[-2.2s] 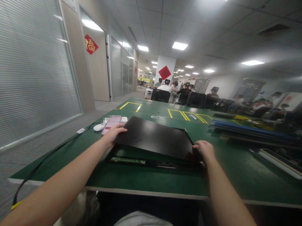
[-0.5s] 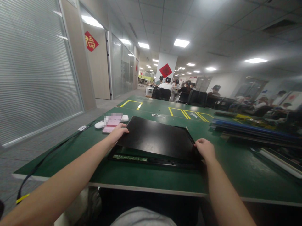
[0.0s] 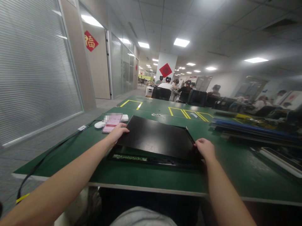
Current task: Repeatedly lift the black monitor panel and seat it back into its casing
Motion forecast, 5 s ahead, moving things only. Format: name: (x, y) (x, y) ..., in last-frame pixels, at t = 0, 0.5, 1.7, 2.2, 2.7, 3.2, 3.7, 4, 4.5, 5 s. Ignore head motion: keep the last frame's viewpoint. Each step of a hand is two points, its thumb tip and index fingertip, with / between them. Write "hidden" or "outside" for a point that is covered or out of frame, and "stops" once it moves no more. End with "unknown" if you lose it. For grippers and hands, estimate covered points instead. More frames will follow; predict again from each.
left hand: (129, 131)/(128, 127) (129, 131)/(129, 127) (127, 136)/(126, 137) (127, 136)/(126, 137) (127, 136)/(126, 138) (128, 136)/(129, 135) (135, 143)/(139, 134) (132, 154)/(140, 143) (133, 156)/(140, 144) (133, 156)/(140, 144)
right hand: (197, 143)/(195, 144) (198, 144)/(195, 144) (198, 143)/(195, 144) (198, 144)/(195, 144) (198, 143)/(195, 144) (198, 144)/(195, 143) (193, 143)/(189, 138) (190, 146)/(186, 139) stops

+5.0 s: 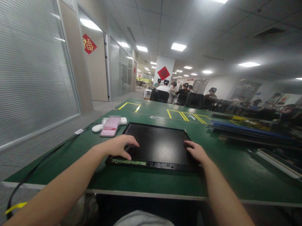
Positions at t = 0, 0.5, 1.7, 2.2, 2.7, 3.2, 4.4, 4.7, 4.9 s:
left hand: (132, 160)/(139, 148) (132, 160)/(139, 148) (133, 161)/(143, 151) (134, 158)/(141, 163) (132, 158)/(139, 161) (133, 157)/(139, 162) (121, 138)/(127, 137) stops
right hand: (188, 148)/(184, 142) (188, 148)/(184, 142) (188, 149)/(184, 142) (188, 149)/(184, 142) (188, 149)/(184, 143) (189, 149)/(184, 144) (196, 151)/(190, 146) (194, 151)/(190, 146) (194, 150)/(190, 145)

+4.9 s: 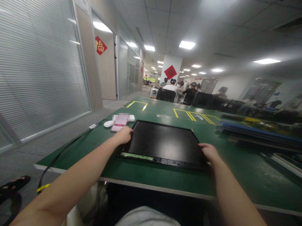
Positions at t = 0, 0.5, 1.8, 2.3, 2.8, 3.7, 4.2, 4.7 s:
black monitor panel: (163, 141) (163, 142) (164, 139) (164, 138) (164, 139) (163, 140) (163, 135) (167, 130)
left hand: (129, 134)/(134, 133) (129, 134)/(134, 130) (135, 127)/(135, 124) (136, 128)/(135, 123) (134, 132)/(138, 128) (140, 132)/(138, 130) (141, 127)/(140, 122) (136, 122)/(136, 120)

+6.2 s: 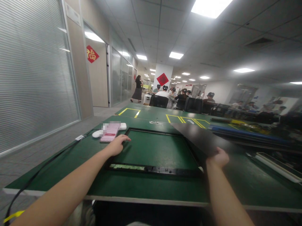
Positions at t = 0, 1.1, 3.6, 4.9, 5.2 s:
black monitor panel: (201, 138) (204, 140) (204, 138) (162, 137) (159, 137)
left hand: (121, 147)/(131, 142) (122, 146)/(131, 143) (125, 147)/(133, 145) (126, 132)/(130, 132) (125, 133)/(129, 130)
right hand: (217, 147)/(219, 150) (211, 149)/(215, 148) (206, 143)/(211, 145) unknown

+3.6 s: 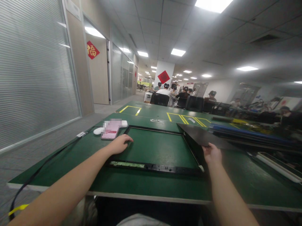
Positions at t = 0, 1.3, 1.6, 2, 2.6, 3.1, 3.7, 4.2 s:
black monitor panel: (205, 137) (163, 135) (160, 135) (155, 135) (152, 134) (153, 135) stops
left hand: (126, 145)/(133, 143) (127, 129)/(131, 130) (126, 131)/(130, 127) (124, 129)/(128, 124) (123, 126)/(124, 122) (125, 128)/(127, 123) (127, 131)/(127, 126) (127, 131)/(127, 127)

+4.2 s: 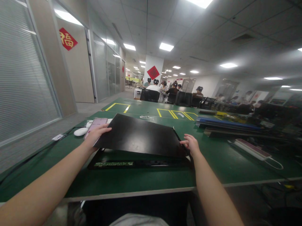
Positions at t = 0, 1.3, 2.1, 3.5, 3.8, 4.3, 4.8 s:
black monitor panel: (143, 134) (145, 139) (145, 139) (145, 143) stops
left hand: (113, 130)/(113, 125) (117, 135)/(115, 132) (119, 135)/(117, 133) (114, 140)/(114, 140) (114, 140)/(114, 141) (114, 141)/(114, 142) (115, 141)/(115, 140)
right hand: (185, 138)/(184, 135) (184, 139)/(183, 138) (184, 140)/(182, 141) stops

